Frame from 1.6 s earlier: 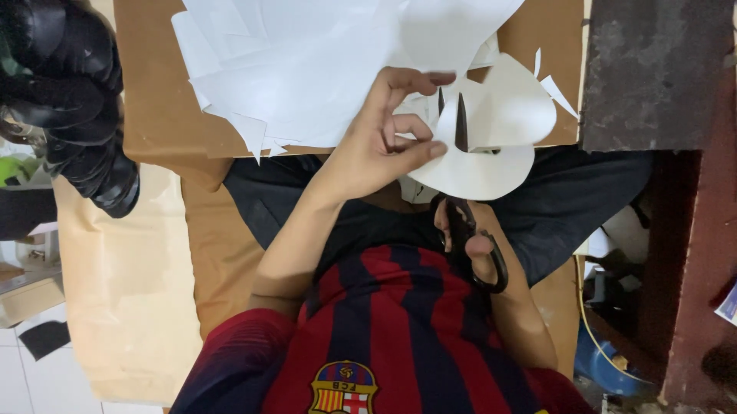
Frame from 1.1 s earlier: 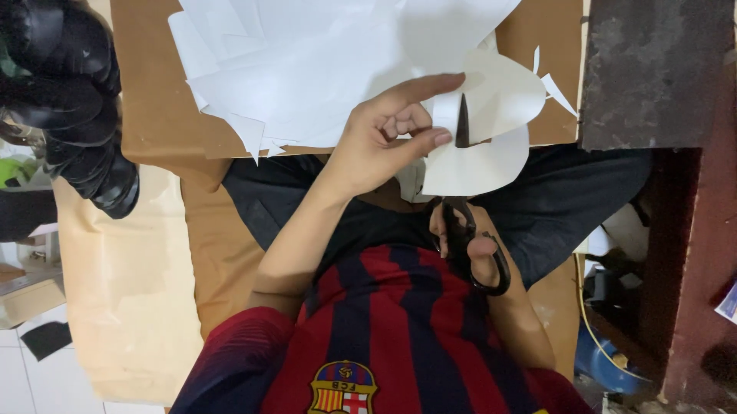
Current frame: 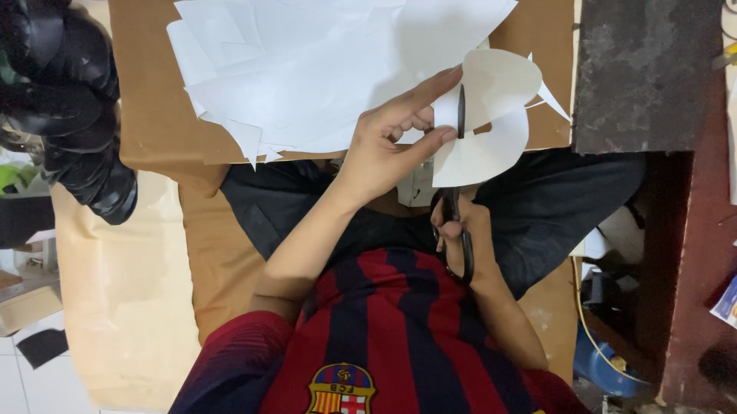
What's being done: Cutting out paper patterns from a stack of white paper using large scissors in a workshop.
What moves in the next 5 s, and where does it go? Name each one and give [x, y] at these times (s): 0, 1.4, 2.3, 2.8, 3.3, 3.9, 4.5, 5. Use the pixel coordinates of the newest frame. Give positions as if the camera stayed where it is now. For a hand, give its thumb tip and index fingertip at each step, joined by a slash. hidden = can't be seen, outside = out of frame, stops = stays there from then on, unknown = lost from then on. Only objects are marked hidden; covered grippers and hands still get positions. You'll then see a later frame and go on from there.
large black scissors: [454, 193] [454, 153] [449, 142] [445, 139] [475, 95] [472, 85] stops
U-shaped white paper pattern: [486, 117] [449, 105] [450, 97] [451, 95] [386, 7] [455, 77] [518, 66] outside
left hand: [451, 140]/[457, 84] [442, 78]/[431, 91] [433, 76]/[430, 88] [431, 75]/[430, 87] [316, 9]/[348, 21] [396, 73]/[398, 78] [410, 90]/[415, 73] [415, 93]/[418, 79]
right hand: [445, 225]/[438, 226] [472, 192]/[434, 175] [447, 184]/[440, 174] [437, 183]/[442, 187] [468, 121]/[493, 105] [477, 79]/[484, 92] [479, 105]/[503, 82] [616, 51]/[665, 42]

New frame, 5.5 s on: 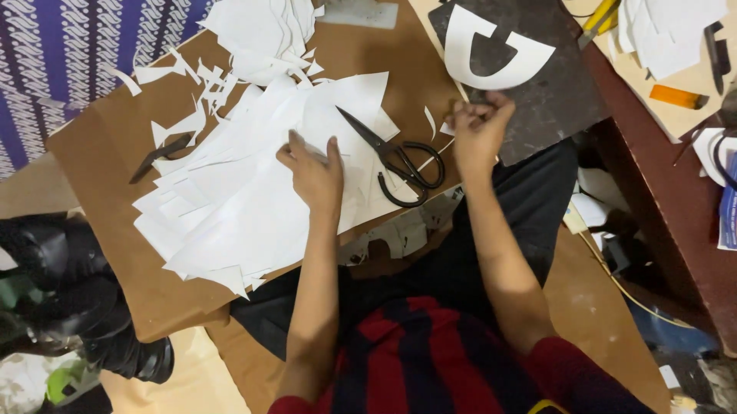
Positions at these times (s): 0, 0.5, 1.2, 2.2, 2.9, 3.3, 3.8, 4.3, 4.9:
large black scissors: [385, 149] [383, 161] [406, 166] [412, 252] [393, 254] [389, 266] [393, 267] [393, 265] [387, 274]
half-round white paper sheet: [343, 107] [343, 115] [349, 149] [301, 125] [268, 148] [276, 163] [288, 173] [287, 166] [278, 176]
left hand: [334, 141]/[295, 134] [333, 134]/[325, 136] [348, 168]/[340, 154] [355, 153]/[339, 140] [340, 189]/[329, 173] [351, 209]/[332, 185] [349, 214]/[342, 192] [345, 206]/[339, 185] [340, 210]/[334, 191]
right hand: [462, 106]/[490, 95] [387, 183]/[406, 160] [382, 184]/[404, 170] [408, 270]/[415, 267] [393, 277]/[392, 250] [390, 280]/[399, 268] [395, 294]/[400, 278] [389, 259]/[398, 268] [391, 303]/[387, 262]

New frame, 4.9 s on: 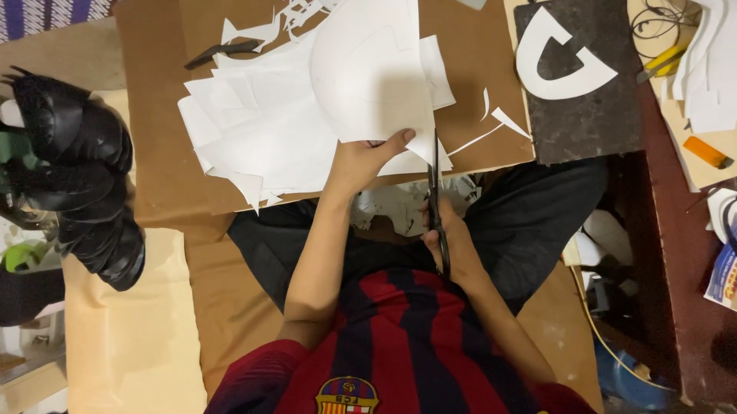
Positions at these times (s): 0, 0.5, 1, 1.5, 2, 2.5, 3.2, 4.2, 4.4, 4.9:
large black scissors: [435, 201] [435, 200] [437, 191] [433, 185] [435, 183] [437, 184] [434, 179] [446, 177] [449, 177] [456, 168]
half-round white paper sheet: [374, 75] [375, 75] [377, 76] [371, 66] [380, 58] [380, 59] [383, 55] [404, 77] [414, 86] [423, 101]
left hand: [407, 135]/[403, 120] [414, 137]/[403, 122] [415, 130]/[390, 100] [417, 125]/[381, 86] [418, 129]/[388, 89] [418, 130]/[388, 91] [410, 116]/[383, 80] [428, 136]/[393, 95] [430, 145]/[397, 102] [432, 151]/[407, 115]
right hand: [429, 231]/[420, 209] [426, 234]/[425, 229] [418, 226]/[424, 211] [428, 227]/[419, 212] [431, 229]/[423, 210] [431, 228]/[420, 212] [417, 212]/[422, 216] [426, 201]/[432, 209] [440, 215]/[435, 208] [460, 193]/[436, 191]

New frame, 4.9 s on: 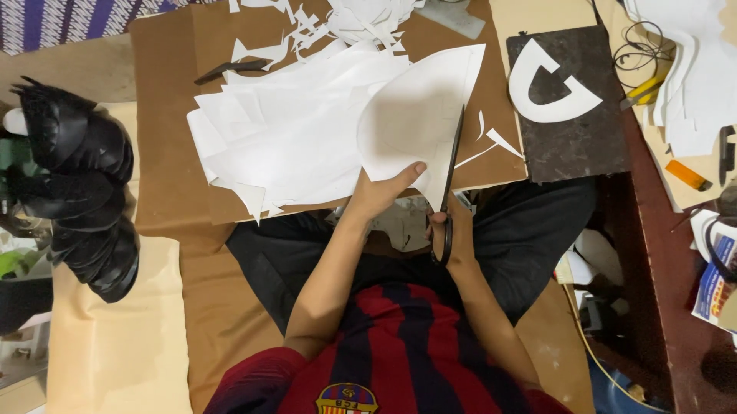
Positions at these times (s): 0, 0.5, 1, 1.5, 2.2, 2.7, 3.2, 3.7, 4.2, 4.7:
large black scissors: [448, 186] [445, 187] [454, 181] [453, 178] [453, 173] [467, 161] [466, 153] [417, 190] [416, 191] [416, 196]
half-round white paper sheet: [418, 124] [416, 126] [423, 142] [420, 142] [418, 159] [405, 164] [398, 139] [355, 119] [364, 122] [360, 116]
left hand: [426, 169]/[403, 137] [424, 167]/[402, 138] [436, 185]/[400, 150] [435, 182]/[396, 149] [426, 198]/[402, 165] [407, 187]/[372, 167] [414, 193]/[405, 171] [389, 139]/[373, 123] [401, 148]/[383, 126] [391, 142]/[372, 118]
right hand: [452, 209]/[429, 207] [425, 207]/[428, 235] [442, 203]/[432, 199] [435, 203]/[436, 219] [436, 189]/[440, 202] [457, 174]/[441, 194] [408, 168]/[428, 172] [408, 224]/[401, 210] [411, 224]/[405, 218] [408, 219]/[414, 231]

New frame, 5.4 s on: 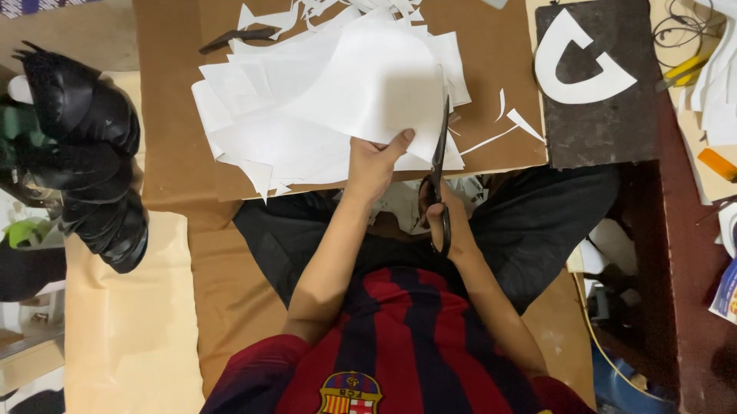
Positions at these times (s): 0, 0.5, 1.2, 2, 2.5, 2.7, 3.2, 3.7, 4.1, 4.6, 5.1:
large black scissors: [438, 175] [440, 172] [436, 177] [433, 196] [429, 196] [430, 192] [433, 193] [430, 194] [448, 191] [505, 132] [509, 123]
half-round white paper sheet: [382, 92] [368, 103] [387, 136] [378, 135] [378, 141] [377, 169] [386, 187] [378, 190] [376, 115] [455, 114] [372, 100]
left hand: [411, 136]/[396, 111] [398, 136]/[374, 101] [387, 136]/[379, 126] [373, 107]/[373, 108] [374, 123]/[375, 120] [388, 128]/[387, 126] [405, 147]/[409, 145] [402, 137]/[405, 153] [324, 91]/[329, 90] [416, 174]/[421, 145] [397, 147]/[391, 112]
right hand: [413, 186]/[426, 214] [425, 200]/[429, 209] [441, 205]/[414, 188] [435, 224]/[432, 232] [425, 221]/[431, 237] [427, 226]/[421, 220] [408, 219]/[410, 225] [430, 230]/[429, 230] [434, 217]/[437, 220] [436, 161]/[453, 159] [431, 169]/[465, 163]

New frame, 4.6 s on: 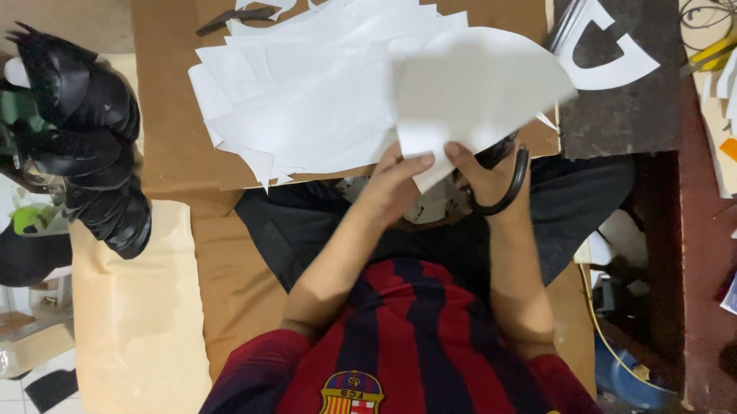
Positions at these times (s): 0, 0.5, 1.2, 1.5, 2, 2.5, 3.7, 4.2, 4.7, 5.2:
large black scissors: [527, 115] [533, 106] [522, 117] [566, 110] [436, 196] [439, 187] [446, 197] [450, 207] [449, 209] [443, 199]
half-round white paper sheet: [472, 94] [382, 78] [419, 77] [457, 102] [413, 45] [422, 56] [418, 67] [427, 86] [450, 120] [467, 114]
left hand: [428, 160]/[434, 127] [408, 131]/[402, 92] [416, 144]/[402, 93] [413, 138]/[366, 63] [407, 101]/[388, 53] [427, 118]/[411, 70] [403, 130]/[414, 82] [392, 146]/[418, 91] [393, 142]/[416, 73] [420, 136]/[427, 86]
right hand: [449, 145]/[468, 144] [444, 155]/[481, 150] [456, 162]/[473, 160] [472, 139]/[501, 124] [421, 237]/[417, 208] [426, 229]/[424, 205] [471, 240]/[437, 237] [494, 236]/[453, 250] [489, 247]/[453, 251] [458, 244]/[428, 226]

